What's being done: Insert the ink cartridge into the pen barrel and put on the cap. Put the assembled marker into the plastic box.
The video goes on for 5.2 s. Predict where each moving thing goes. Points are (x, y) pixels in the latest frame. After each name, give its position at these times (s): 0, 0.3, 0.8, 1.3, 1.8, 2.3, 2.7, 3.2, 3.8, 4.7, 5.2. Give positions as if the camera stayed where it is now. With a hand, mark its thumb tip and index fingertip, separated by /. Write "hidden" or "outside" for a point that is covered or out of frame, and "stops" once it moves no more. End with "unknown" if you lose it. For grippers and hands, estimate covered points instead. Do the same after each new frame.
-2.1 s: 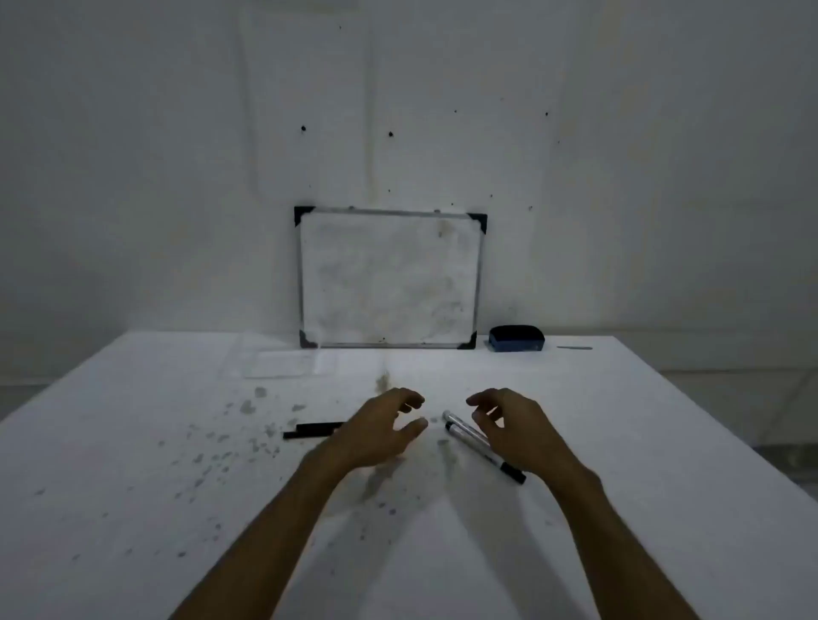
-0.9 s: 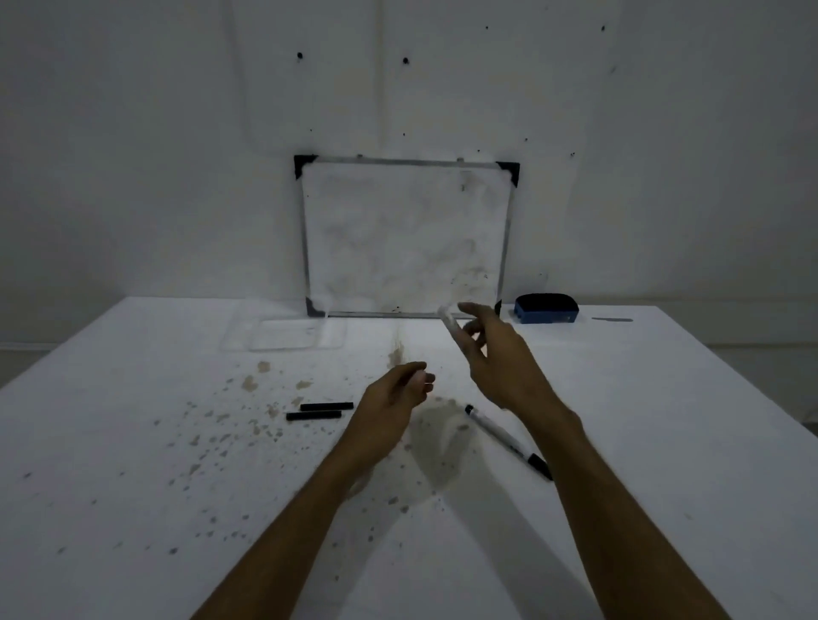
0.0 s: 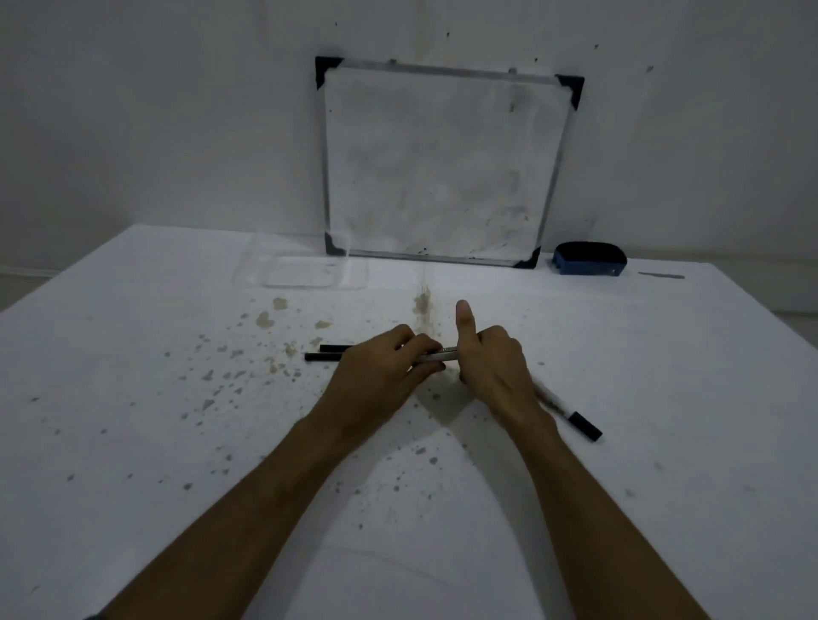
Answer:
white marker with printed barrel and black cap: (424, 358) (421, 356) (418, 362) (408, 387) (423, 363) (368, 335) (361, 312) (432, 314) (443, 316) (485, 339) (468, 366)
black ink cartridge: hidden hidden hidden hidden hidden hidden hidden hidden (387, 367) (416, 335) (416, 337)
left hand: (439, 361)/(433, 344) (433, 355)/(437, 338) (438, 354)/(444, 341) (429, 361)/(430, 397) (451, 353)/(455, 346) (375, 305)/(405, 319) (345, 289)/(365, 298) (372, 299)/(411, 318) (379, 318)/(431, 330) (404, 334)/(420, 325) (400, 331)/(407, 329)
right hand: (462, 302)/(464, 364) (458, 313)/(455, 359) (450, 305)/(459, 361) (445, 325)/(452, 376) (472, 320)/(465, 361) (466, 318)/(461, 353) (430, 353)/(438, 318) (453, 304)/(441, 313) (441, 305)/(432, 314) (473, 327)/(474, 337) (445, 352)/(455, 312)

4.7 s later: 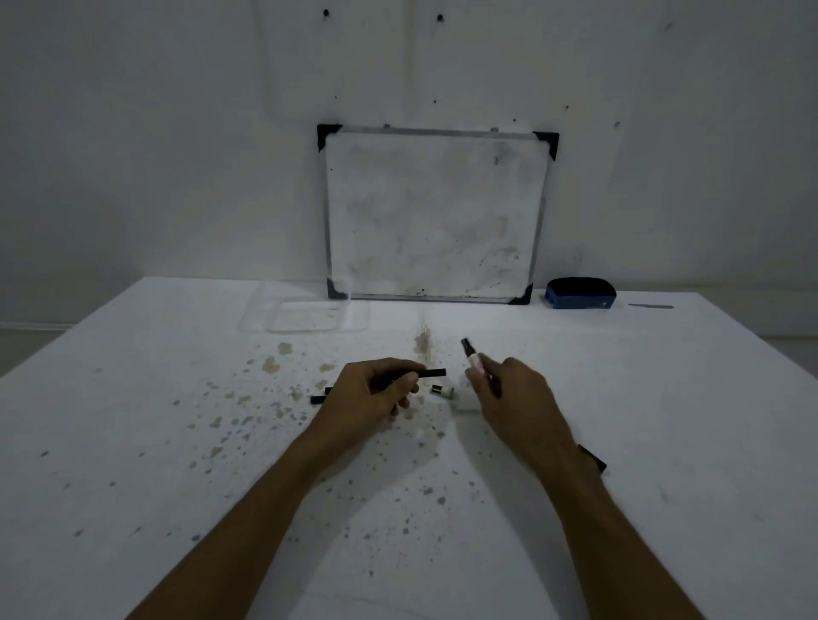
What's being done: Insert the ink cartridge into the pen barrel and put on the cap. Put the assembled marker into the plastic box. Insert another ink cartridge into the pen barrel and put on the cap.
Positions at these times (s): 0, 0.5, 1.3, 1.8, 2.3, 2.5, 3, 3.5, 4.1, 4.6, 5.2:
white marker with printed barrel and black cap: (486, 375) (471, 403) hidden hidden (463, 408) (463, 408) (480, 413) (301, 388) (316, 367) (399, 364) (407, 373)
black ink cartridge: (330, 390) (330, 390) (330, 390) (330, 390) (330, 390) (330, 390) (330, 390) (330, 390) (403, 335) (463, 336) (460, 340)
black ink cartridge: (419, 373) (419, 375) (310, 292) (299, 306) (296, 324) stops
left hand: (407, 373)/(422, 364) (404, 370)/(410, 368) (272, 358)/(233, 344) (275, 361)/(245, 342) (354, 364)/(350, 351) (432, 414)/(427, 389) (450, 434)/(448, 374) (296, 394)/(304, 377) (311, 371)/(318, 364) (401, 364)/(402, 345) (408, 376)/(411, 353)
right hand: (474, 364)/(475, 373) (447, 389)/(455, 349) (325, 294)/(331, 291) (313, 315)/(322, 304) (383, 331)/(381, 332) (454, 385)/(465, 371) (469, 398)/(468, 391) (397, 385)/(386, 368) (428, 347)/(422, 341) (479, 329)/(467, 335) (478, 325)/(476, 321)

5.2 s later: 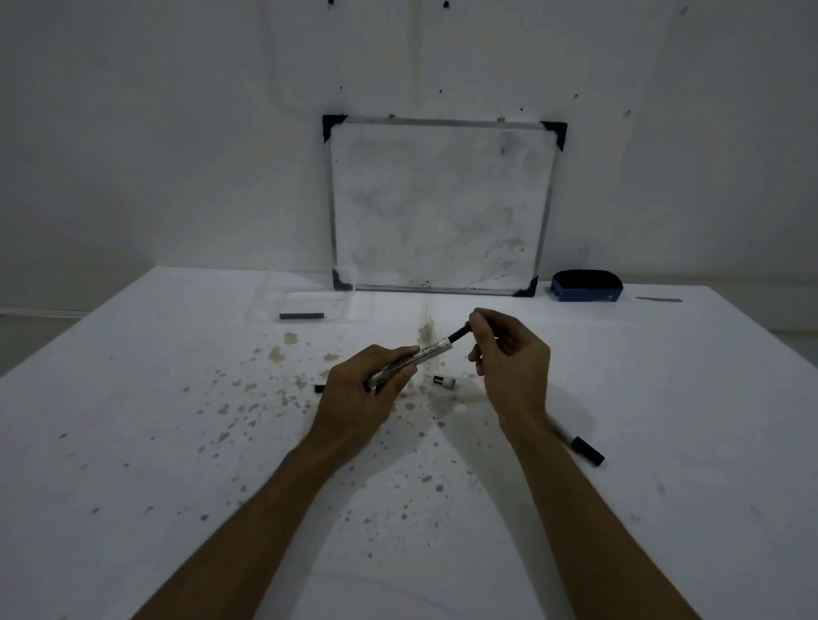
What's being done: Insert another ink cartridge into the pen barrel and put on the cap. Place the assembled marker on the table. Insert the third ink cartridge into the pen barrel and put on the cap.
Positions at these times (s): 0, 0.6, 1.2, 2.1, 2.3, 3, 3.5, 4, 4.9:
white marker with printed barrel and black cap: (408, 364) (396, 351) (402, 367) (395, 368) (416, 345) (497, 327) (487, 323) stops
white marker with black cap: (560, 432) (560, 432) (560, 432) (560, 432) (560, 432) (560, 432) (560, 432) (552, 423) (480, 369)
white and black marker end plug: (444, 381) (443, 380) (450, 338) (433, 347) (445, 309) hidden hidden hidden hidden
left hand: (409, 368)/(412, 344) (388, 355)/(396, 344) (405, 368)/(407, 347) (394, 364)/(406, 362) (401, 350)/(403, 344) (456, 375)/(442, 350) (456, 375)/(443, 350) (460, 370)/(453, 359) (441, 369)/(439, 378)
right hand: (479, 318)/(477, 313) (441, 381)/(443, 365) (460, 336)/(443, 335) (441, 339)/(429, 336) (414, 347)/(405, 342) (488, 317)/(501, 330) (498, 328)/(509, 339) (523, 406)/(530, 401) (453, 356)/(449, 378)

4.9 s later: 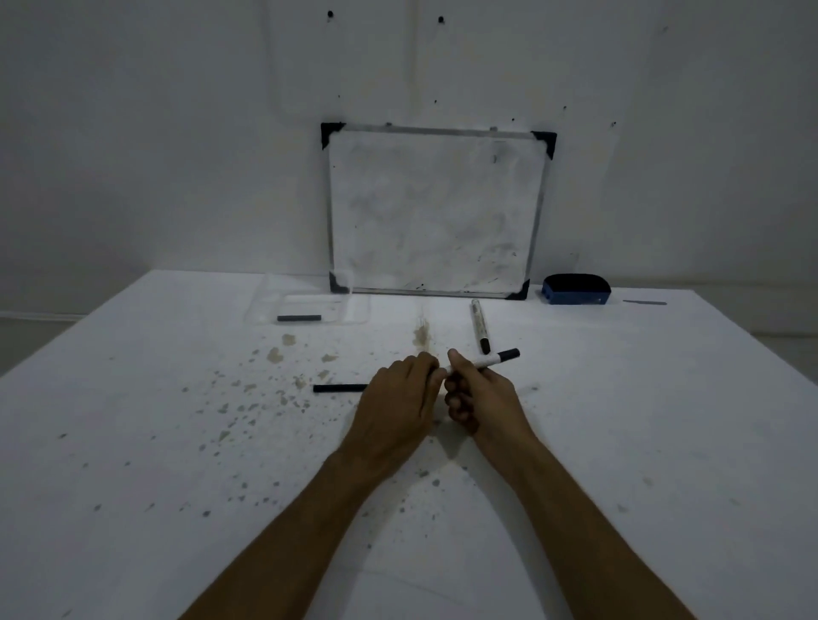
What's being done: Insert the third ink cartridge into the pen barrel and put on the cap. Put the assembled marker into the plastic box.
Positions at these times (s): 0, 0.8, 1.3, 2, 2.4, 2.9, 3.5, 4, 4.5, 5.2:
white marker with black cap: (476, 364) (474, 361) (465, 356) (497, 352) (502, 362) (494, 348) (455, 366) (476, 352) (485, 365) (473, 391)
black ink cartridge: hidden hidden hidden hidden hidden hidden (397, 399) (413, 388) (423, 376) (285, 323)
black marker end plug: hidden hidden hidden (400, 363) (420, 381) hidden hidden hidden hidden hidden
left hand: (437, 368)/(435, 376) (410, 351)/(420, 394) (410, 365)/(409, 388) (394, 355)/(397, 381) (431, 376)/(421, 373) (403, 353)/(439, 361) (407, 365)/(445, 366) (423, 369)/(440, 384) (421, 369)/(432, 373) (288, 332)/(292, 322)
right hand: (449, 355)/(444, 377) (442, 353)/(432, 373) (434, 351)/(427, 368) (470, 339)/(457, 355) (481, 343)/(474, 357) (469, 338)/(458, 353) (416, 371)/(423, 381) (445, 349)/(449, 359) (486, 360)/(480, 375) (351, 347)/(368, 330)

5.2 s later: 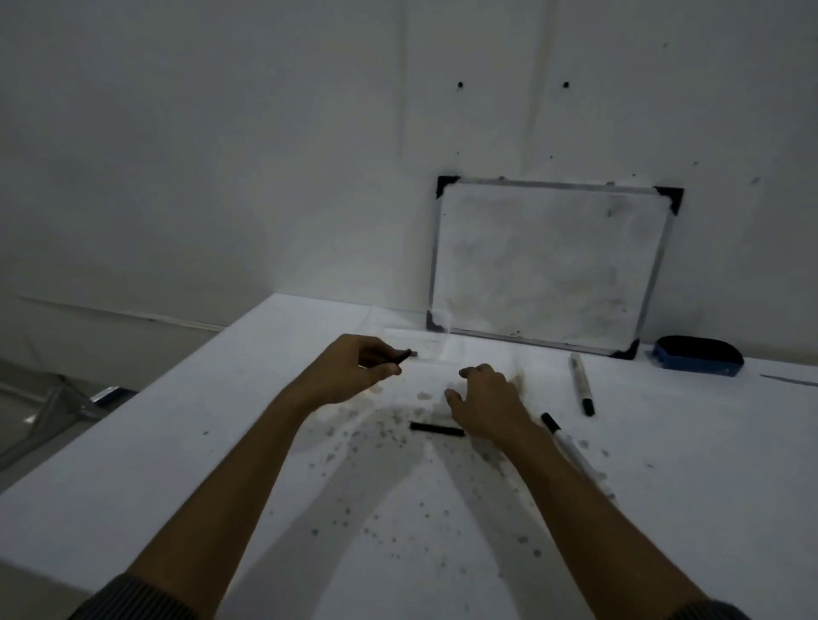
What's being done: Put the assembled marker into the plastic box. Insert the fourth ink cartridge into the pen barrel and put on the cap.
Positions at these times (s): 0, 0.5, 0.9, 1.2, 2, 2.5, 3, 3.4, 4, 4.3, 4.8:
white marker with black cap: (575, 455) (575, 455) (575, 455) (556, 452) (502, 442) (416, 389) (477, 400) (474, 411) (467, 394) (474, 399) (484, 420)
black ink cartridge: (437, 430) (437, 430) (437, 430) (437, 430) (436, 429) (436, 429) (549, 388) (538, 399) hidden hidden hidden
black ink cartridge: (394, 359) (414, 329) (416, 342) stops
black marker end plug: hidden hidden hidden hidden hidden hidden (523, 439) (523, 439) (523, 438) (525, 413) (530, 409)
left hand: (396, 368)/(400, 359) (409, 332)/(413, 326) (420, 318)/(421, 307) (472, 392)/(471, 380) (473, 439)/(474, 416) (409, 397)/(413, 392) (481, 397)/(484, 389) (483, 409)/(487, 399) (466, 391)/(475, 388) (477, 399)/(482, 385) (494, 420)/(499, 405)
right hand: (449, 389)/(464, 374) (442, 374)/(460, 353) (444, 374)/(460, 358) (504, 389)/(497, 382) (506, 439)/(504, 427) (455, 430)/(457, 423) (571, 395)/(563, 388) (558, 396)/(553, 387) (517, 432)/(519, 399) (527, 411)/(523, 398) (540, 404)/(532, 398)

